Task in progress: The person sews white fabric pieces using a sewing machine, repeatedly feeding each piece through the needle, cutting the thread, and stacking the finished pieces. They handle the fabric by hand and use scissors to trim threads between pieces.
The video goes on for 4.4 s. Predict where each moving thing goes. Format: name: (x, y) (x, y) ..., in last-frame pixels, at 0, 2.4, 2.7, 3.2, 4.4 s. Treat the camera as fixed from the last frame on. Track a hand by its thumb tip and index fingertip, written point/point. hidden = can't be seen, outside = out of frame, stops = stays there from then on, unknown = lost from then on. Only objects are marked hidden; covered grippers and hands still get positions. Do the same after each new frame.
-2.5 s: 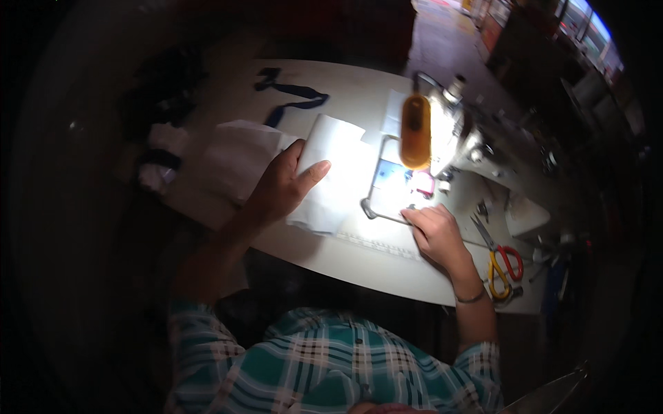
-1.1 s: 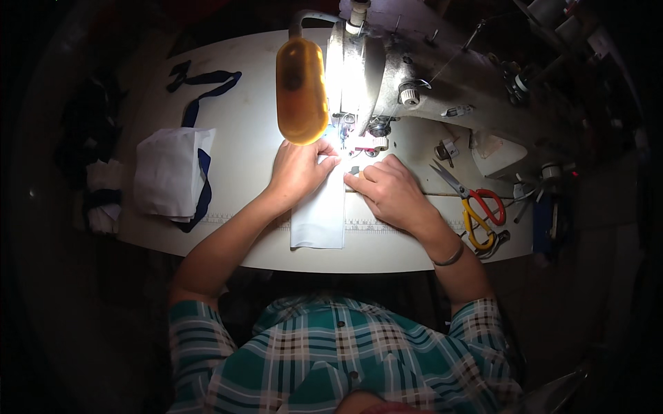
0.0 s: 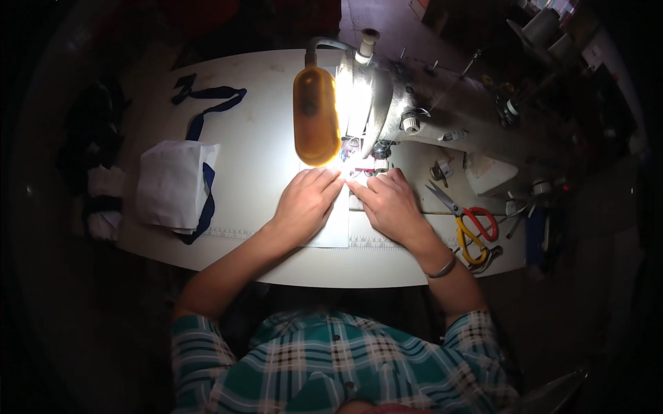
white fabric piece: (323, 205) (329, 181) (322, 177) (325, 172) hidden
left hand: (333, 196)/(343, 179) (317, 233)/(335, 222) (323, 224)/(339, 211) (327, 210)/(338, 196) (331, 179)/(334, 173)
right hand: (363, 196)/(346, 183) (361, 203)/(348, 191) (363, 205)/(349, 195) (361, 206)/(347, 198) (369, 199)/(354, 185)

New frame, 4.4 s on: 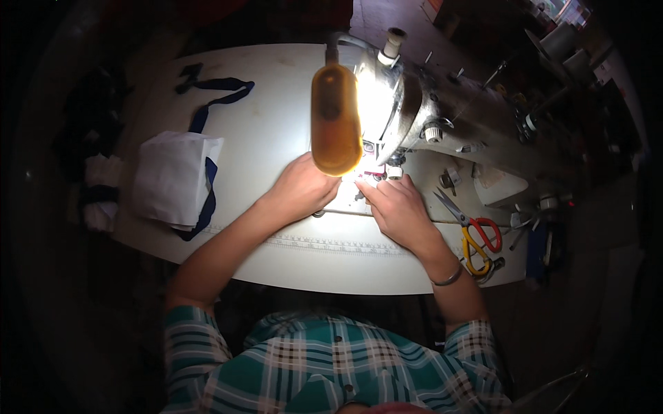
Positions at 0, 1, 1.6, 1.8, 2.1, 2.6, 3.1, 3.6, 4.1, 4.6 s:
white fabric piece: hidden (332, 140) (333, 111) stops
white fabric piece: (171, 178) (171, 178) (171, 178) (171, 178) (171, 178) (171, 178) (171, 178) (171, 178) (171, 178) (184, 159)
left hand: (335, 179)/(338, 173) (326, 148)/(332, 141) (322, 183)/(319, 187) (328, 184)/(324, 189) (335, 195)/(332, 197) (333, 200)/(334, 199) (333, 198)/(334, 197) (318, 174)/(319, 181) (231, 193)/(237, 182) (157, 174)/(152, 170)
right hand: (373, 201)/(359, 186) (365, 199)/(353, 189) (366, 212)/(354, 204) (367, 213)/(355, 207) (369, 216)/(356, 210) (371, 219)/(358, 210) (373, 217)/(361, 209) (365, 213)/(355, 205) (380, 311)/(372, 303) (381, 295)/(386, 278)

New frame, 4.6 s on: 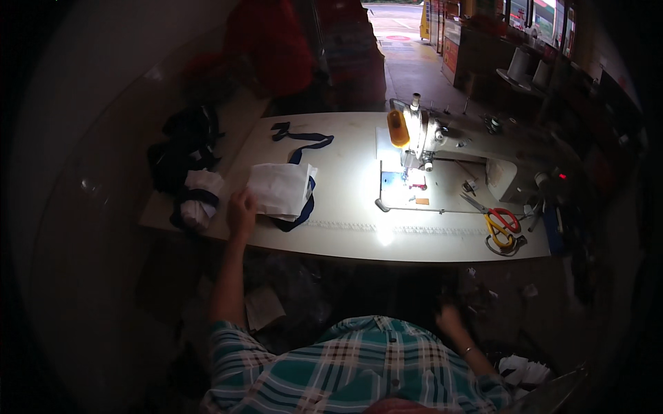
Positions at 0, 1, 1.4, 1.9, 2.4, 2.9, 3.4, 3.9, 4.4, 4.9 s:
white fabric piece: (278, 188) (272, 188) (297, 192) (383, 220) (381, 224) (384, 216) stops
left hand: (254, 196)/(249, 193) (264, 188)/(255, 183) (291, 175)/(287, 173) (376, 209)/(376, 200) (391, 214)/(387, 206) (305, 21)/outside (297, 15)/outside (297, 21)/outside (357, 144)/(356, 139) (380, 227)/(382, 221)
right hand: (434, 314)/(438, 298) (410, 317)/(411, 313) (411, 296)/(409, 294) (424, 231)/(421, 232) (412, 216)/(403, 212) (412, 214)/(407, 210) (413, 213)/(406, 209) (411, 213)/(407, 209) (409, 215)/(405, 211) (415, 216)/(409, 216)

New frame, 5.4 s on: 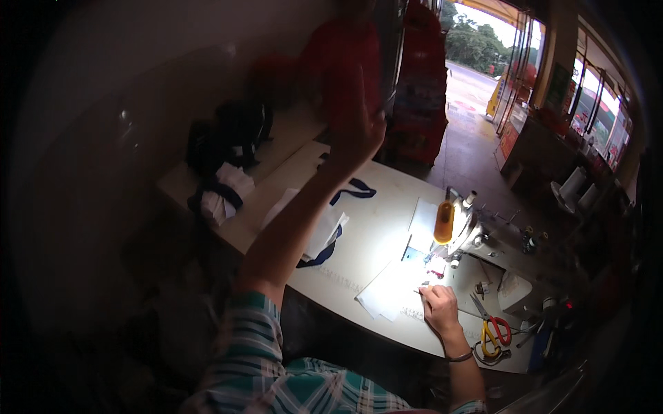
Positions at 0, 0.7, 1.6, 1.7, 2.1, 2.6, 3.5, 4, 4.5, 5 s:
white fabric piece: (392, 290) (387, 298) (387, 298) (387, 297) (388, 298) (394, 296) (401, 289) (404, 283) (401, 277) (403, 276)
left hand: (376, 112)/(359, 71) (400, 283)/(405, 273) (404, 276)/(399, 273) (405, 277)/(400, 273) (406, 277)/(399, 272) (397, 290)/(408, 282) (404, 291)/(411, 284) (406, 287)/(411, 283) (401, 303)/(406, 300) (399, 301)/(403, 297)
right hand: (422, 293)/(419, 289) (419, 298)/(415, 291) (416, 303)/(410, 292) (416, 303)/(410, 292) (417, 301)/(412, 290) (420, 297)/(413, 286) (423, 291)/(419, 281) (424, 291)/(419, 281) (424, 294)/(419, 286) (417, 310)/(412, 306)

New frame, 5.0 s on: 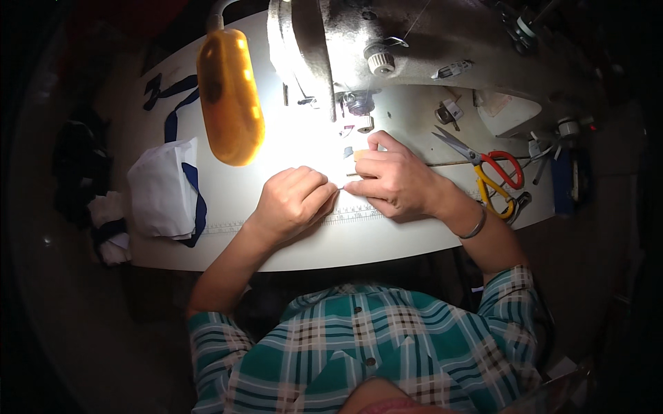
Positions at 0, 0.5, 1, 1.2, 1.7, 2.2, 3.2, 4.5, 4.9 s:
white fabric piece: (313, 155) (314, 156) (307, 151) (306, 152) (307, 143) (311, 135) (313, 117) (294, 71) (272, 64)
left hand: (331, 193)/(331, 189) (337, 193)/(337, 188) (328, 204)/(340, 192) (327, 204)/(338, 188) (328, 199)/(337, 181) (333, 193)/(334, 170) (328, 161)/(323, 141) (321, 84)/(321, 66) (222, 157)/(220, 135)
right hand: (364, 192)/(352, 190) (366, 199)/(357, 200) (368, 171)/(348, 165) (367, 170)/(347, 166) (363, 174)/(346, 172) (364, 171)/(346, 166) (360, 153)/(342, 140) (372, 154)/(354, 144) (372, 148)/(357, 139)

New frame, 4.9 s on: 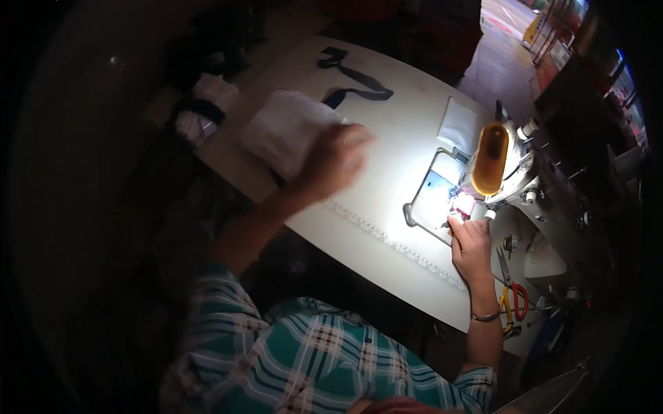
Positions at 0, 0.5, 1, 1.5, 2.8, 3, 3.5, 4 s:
white fabric piece: (287, 129) (296, 130) (303, 133) (375, 165) (404, 234) (403, 235) (403, 233) (411, 228)
left hand: (360, 155)/(372, 140) (258, 119)/(251, 120) (302, 126)/(291, 117) (368, 152)/(367, 146) (431, 211)/(426, 206) (429, 211)/(423, 204) (429, 209)/(418, 205) (417, 223)/(433, 213)
right hand: (452, 232)/(449, 219) (454, 228)/(450, 217) (450, 229)/(448, 217) (449, 229)/(447, 219) (443, 234)/(433, 223) (442, 234)/(436, 223) (442, 236)/(434, 224) (444, 228)/(436, 215)

